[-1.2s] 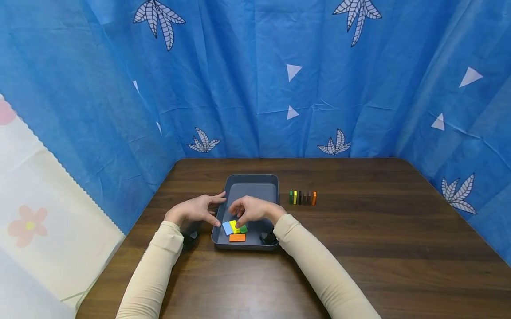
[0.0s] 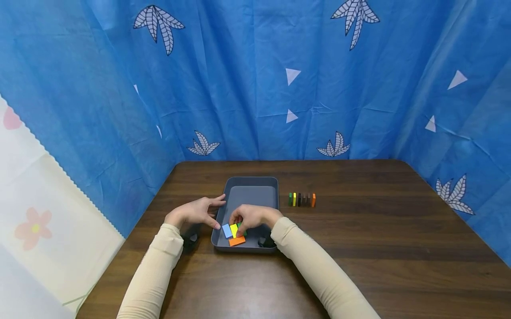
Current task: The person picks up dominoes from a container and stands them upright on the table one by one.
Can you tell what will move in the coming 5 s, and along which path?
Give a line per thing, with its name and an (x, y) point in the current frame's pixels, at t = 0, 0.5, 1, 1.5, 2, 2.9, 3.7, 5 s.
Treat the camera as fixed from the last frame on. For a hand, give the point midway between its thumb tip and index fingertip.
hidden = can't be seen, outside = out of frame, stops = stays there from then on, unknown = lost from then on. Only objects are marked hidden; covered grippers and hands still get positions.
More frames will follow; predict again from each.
yellow domino: (234, 229) (235, 230) (234, 216) (241, 206) (262, 195) (315, 185) (322, 198) (318, 200)
right hand: (232, 234) (232, 232) (233, 221) (245, 210) (262, 203) (313, 189) (322, 203) (318, 206)

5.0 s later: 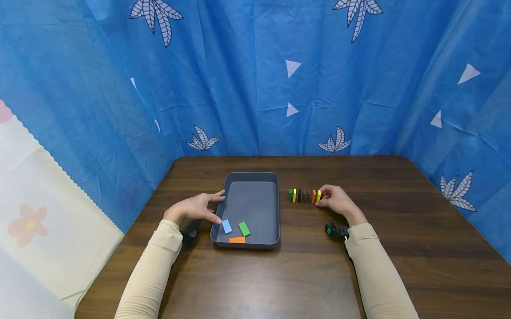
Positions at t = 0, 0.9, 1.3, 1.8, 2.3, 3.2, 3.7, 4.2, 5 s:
green domino: (244, 229) (244, 229) (244, 229) (244, 229) (244, 229) (244, 229) (247, 231) (251, 228) (250, 219)
right hand: (318, 201) (309, 171) (270, 175) (248, 195) (242, 208) (239, 224) (239, 226) (241, 227) (240, 215)

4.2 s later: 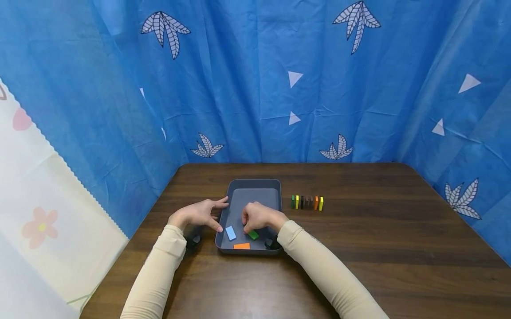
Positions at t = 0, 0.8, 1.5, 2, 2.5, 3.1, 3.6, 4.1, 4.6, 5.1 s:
green domino: (253, 234) (252, 224) (260, 206) (289, 195) (313, 185) (329, 190) (330, 195) (327, 202) stops
right hand: (243, 232) (242, 220) (254, 202) (283, 186) (311, 177) (330, 183) (332, 191) (329, 198) stops

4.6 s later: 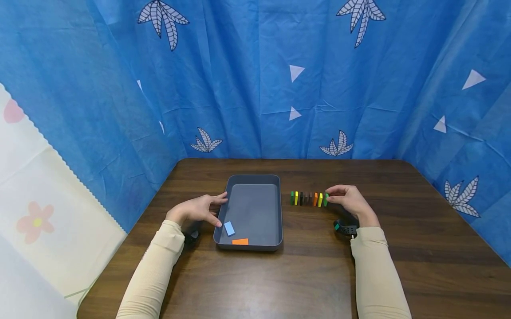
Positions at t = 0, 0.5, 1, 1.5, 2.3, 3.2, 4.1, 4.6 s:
right hand: (328, 197) (327, 198) (327, 198) (328, 198) (320, 173) (242, 188) (227, 216) (227, 224)

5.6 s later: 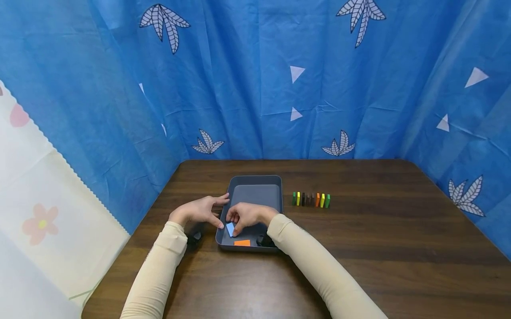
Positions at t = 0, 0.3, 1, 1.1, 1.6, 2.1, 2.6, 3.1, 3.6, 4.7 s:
light blue domino: (231, 229) (231, 229) (232, 224) (232, 222) (237, 211) (241, 202) (246, 197) (260, 186) (284, 175) (338, 179)
right hand: (228, 231) (229, 233) (229, 225) (230, 223) (236, 213) (242, 206) (245, 203) (259, 192) (285, 179) (336, 176)

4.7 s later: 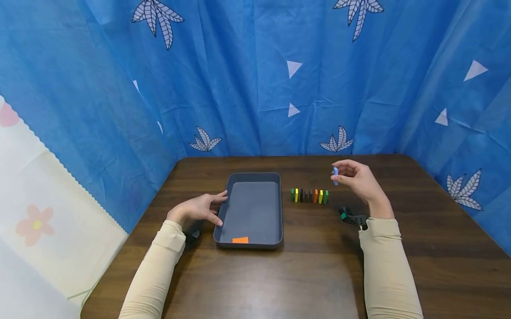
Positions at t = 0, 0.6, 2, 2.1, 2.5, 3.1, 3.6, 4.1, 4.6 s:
light blue domino: (335, 175) (336, 189) (332, 197) stops
right hand: (333, 172) (335, 188) (331, 198) (331, 199) (331, 199) (331, 199) (342, 182) (290, 179) (248, 203)

